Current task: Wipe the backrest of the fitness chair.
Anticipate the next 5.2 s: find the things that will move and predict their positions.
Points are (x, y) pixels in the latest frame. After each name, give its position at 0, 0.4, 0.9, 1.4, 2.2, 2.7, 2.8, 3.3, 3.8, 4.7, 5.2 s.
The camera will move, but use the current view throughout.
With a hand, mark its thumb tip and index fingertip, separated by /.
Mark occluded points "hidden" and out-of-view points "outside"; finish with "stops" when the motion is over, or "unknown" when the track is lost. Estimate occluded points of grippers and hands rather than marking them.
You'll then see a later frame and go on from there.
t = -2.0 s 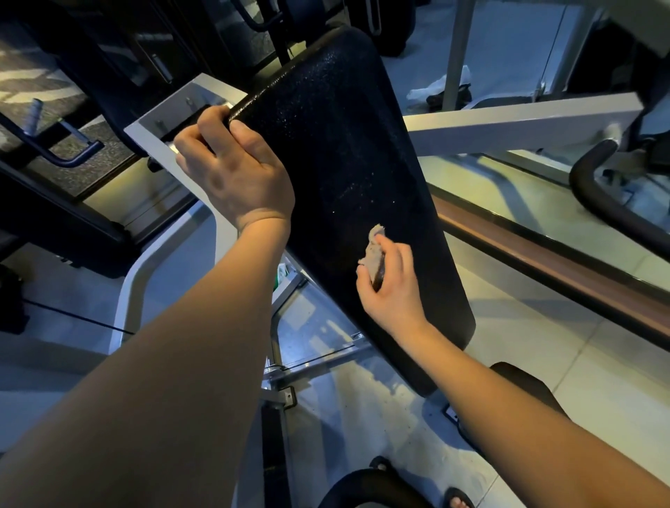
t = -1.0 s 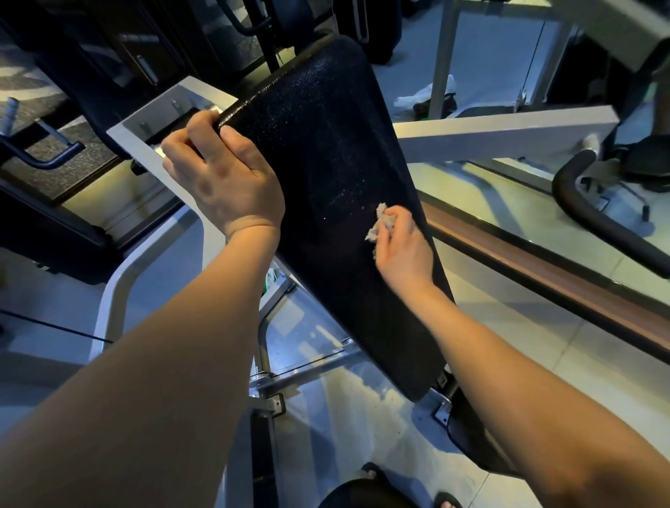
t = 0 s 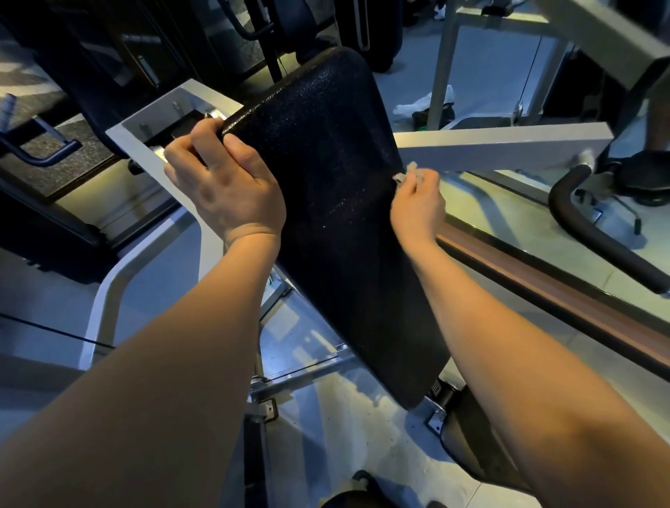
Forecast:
small gray towel: (407, 177) (395, 167) (350, 135) (347, 152) (370, 80) (344, 64) (313, 88) (363, 132) (358, 129) (350, 185) (342, 201)
right hand: (420, 174)/(416, 182) (411, 158)/(406, 165) (355, 138)/(357, 126) (356, 155)/(350, 129) (380, 76)/(379, 68) (348, 69)/(345, 57) (320, 98)/(308, 71) (372, 132)/(366, 113) (362, 138)/(361, 120) (350, 194)/(349, 174) (345, 213)/(336, 188)

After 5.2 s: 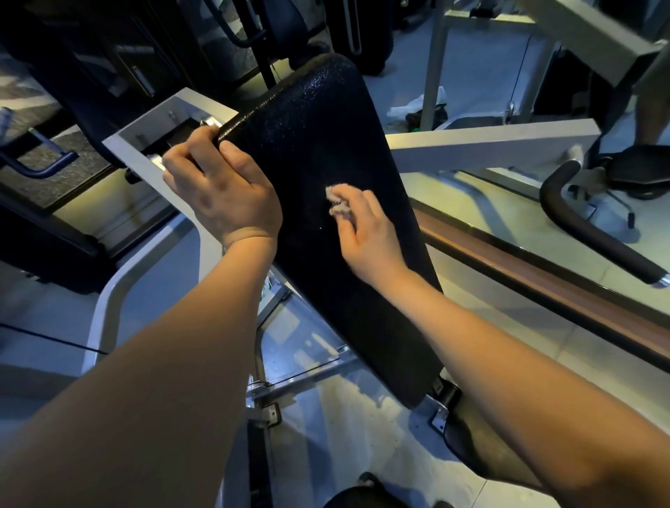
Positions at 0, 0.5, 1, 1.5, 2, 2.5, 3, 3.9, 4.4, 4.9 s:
small gray towel: (338, 203) (310, 220) (332, 251) (353, 246) (361, 306) (429, 388) (454, 407) (447, 387) (450, 380) (442, 370)
left hand: (220, 147)/(210, 134) (220, 149)/(212, 136) (220, 148)/(211, 134) (220, 150)/(212, 140) (220, 149)/(214, 138) (380, 373)/(385, 364) (459, 439)/(429, 391) (400, 355)/(414, 368) (407, 337)/(406, 360) (428, 388)/(427, 360)
right hand: (341, 215)/(332, 191) (325, 236)/(305, 210) (343, 261)/(322, 239) (362, 252)/(349, 230) (364, 303)/(349, 288) (437, 382)/(436, 364) (478, 390)/(457, 380) (481, 370)/(478, 386) (486, 326)/(485, 353) (465, 392)/(453, 360)

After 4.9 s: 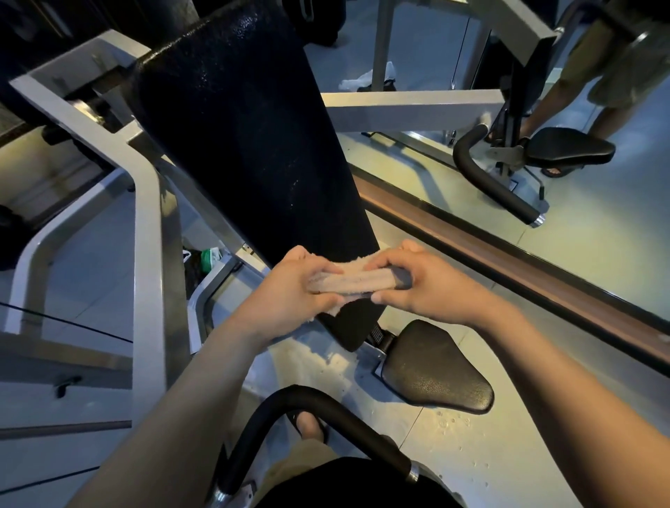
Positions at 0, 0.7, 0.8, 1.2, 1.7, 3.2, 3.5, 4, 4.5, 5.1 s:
small gray towel: (356, 280) (349, 281) (340, 279) (321, 272) (319, 270) (334, 188) (337, 184) (306, 198) (306, 211) (263, 143)
left hand: (344, 293)/(345, 272) (343, 276)/(346, 272) (331, 269)/(341, 268) (308, 269)/(304, 238) (308, 269)/(301, 260) (227, 207)/(197, 187) (241, 204)/(217, 205) (241, 204)/(217, 206) (241, 205)/(218, 207) (237, 208)/(212, 201)
right hand: (373, 295)/(365, 271) (349, 263)/(350, 262) (345, 256)/(352, 258) (336, 258)/(330, 248) (329, 261)/(330, 249) (335, 190)/(332, 173) (340, 184)/(337, 176) (313, 213)/(305, 195) (308, 221)/(302, 207) (269, 153)/(273, 147)

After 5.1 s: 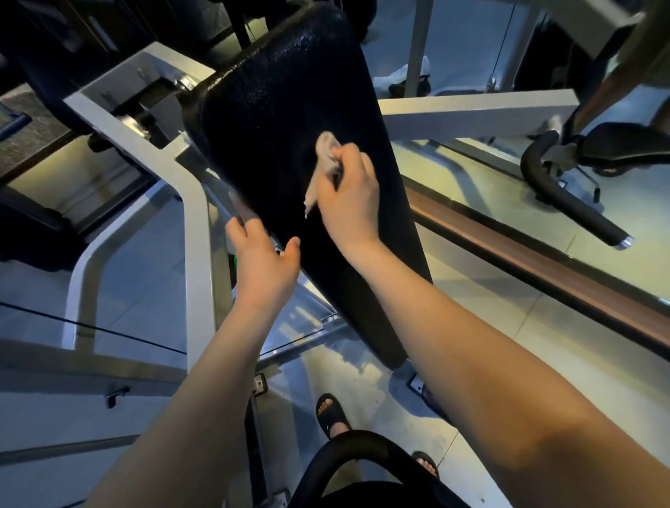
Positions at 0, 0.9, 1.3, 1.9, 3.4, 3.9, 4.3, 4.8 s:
small gray towel: (323, 166) (384, 235) (342, 173) (367, 182) (243, 151) (250, 70) (210, 80) (188, 79)
left hand: (295, 236)/(268, 228) (260, 188)/(183, 126) (258, 189)/(180, 125) (258, 189)/(179, 124) (254, 195)/(177, 131) (255, 190)/(172, 127) (235, 193)/(178, 127) (197, 148)/(182, 118)
right hand: (329, 177)/(333, 170) (389, 233)/(388, 231) (348, 175)/(342, 172) (371, 184)/(364, 184) (264, 158)/(247, 128) (266, 85)/(259, 46) (231, 97)/(208, 61) (201, 88)/(187, 78)

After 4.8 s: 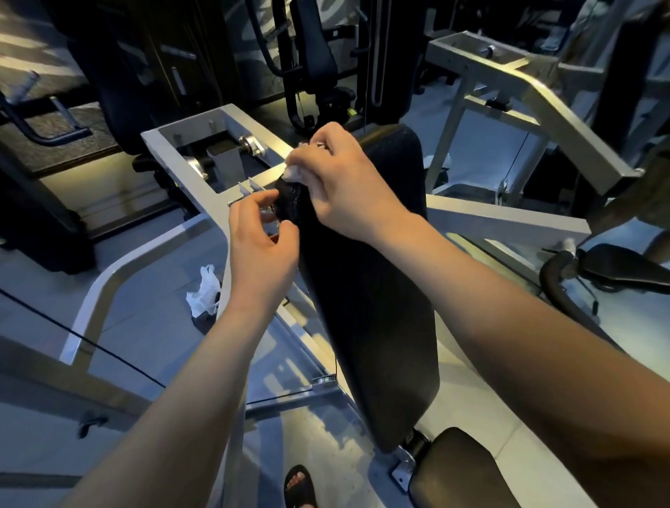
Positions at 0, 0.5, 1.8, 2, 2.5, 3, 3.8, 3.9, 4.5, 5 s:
small gray towel: (295, 170) (323, 146) (351, 165) (379, 151) (376, 119) (269, 178) (287, 250) (275, 193) (296, 263) (342, 376)
left hand: (283, 220)/(279, 195) (298, 209)/(283, 179) (305, 211)/(289, 185) (303, 212)/(287, 186) (303, 212)/(284, 183) (264, 244)/(267, 210) (230, 272)/(246, 259) (239, 275)/(256, 262) (253, 309)/(271, 293) (287, 334)/(293, 303)
right hand: (304, 178)/(294, 168) (333, 148)/(314, 144) (359, 180)/(356, 159) (391, 166)/(391, 144) (376, 117)/(388, 133) (266, 182)/(279, 183) (307, 259)/(286, 249) (290, 203)/(278, 178) (312, 275)/(295, 264) (357, 390)/(340, 379)

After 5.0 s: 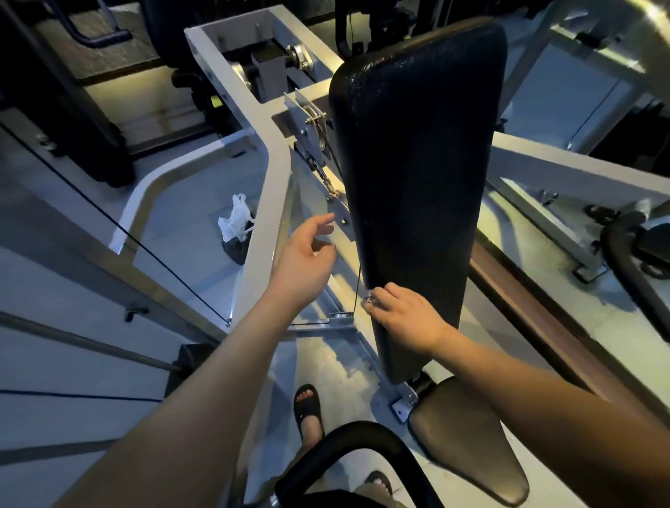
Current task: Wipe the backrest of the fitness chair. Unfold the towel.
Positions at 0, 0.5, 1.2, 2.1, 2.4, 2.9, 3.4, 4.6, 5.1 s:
small gray towel: (371, 301) (382, 231) (396, 315) (402, 273) (398, 274) (404, 317) (414, 274) (395, 338) (399, 341)
left hand: (326, 244)/(336, 214) (348, 235)/(343, 192) (382, 242)/(353, 203) (370, 243)/(352, 207) (370, 244)/(348, 210) (371, 247)/(350, 212) (373, 243)/(336, 222) (333, 343)/(337, 342) (352, 342)/(351, 331)
right hand: (383, 315)/(368, 302) (399, 243)/(386, 228) (408, 330)/(397, 316) (410, 269)/(409, 259) (398, 281)/(400, 261) (405, 321)/(401, 317) (414, 283)/(412, 275) (395, 337)/(397, 335) (399, 331)/(408, 327)

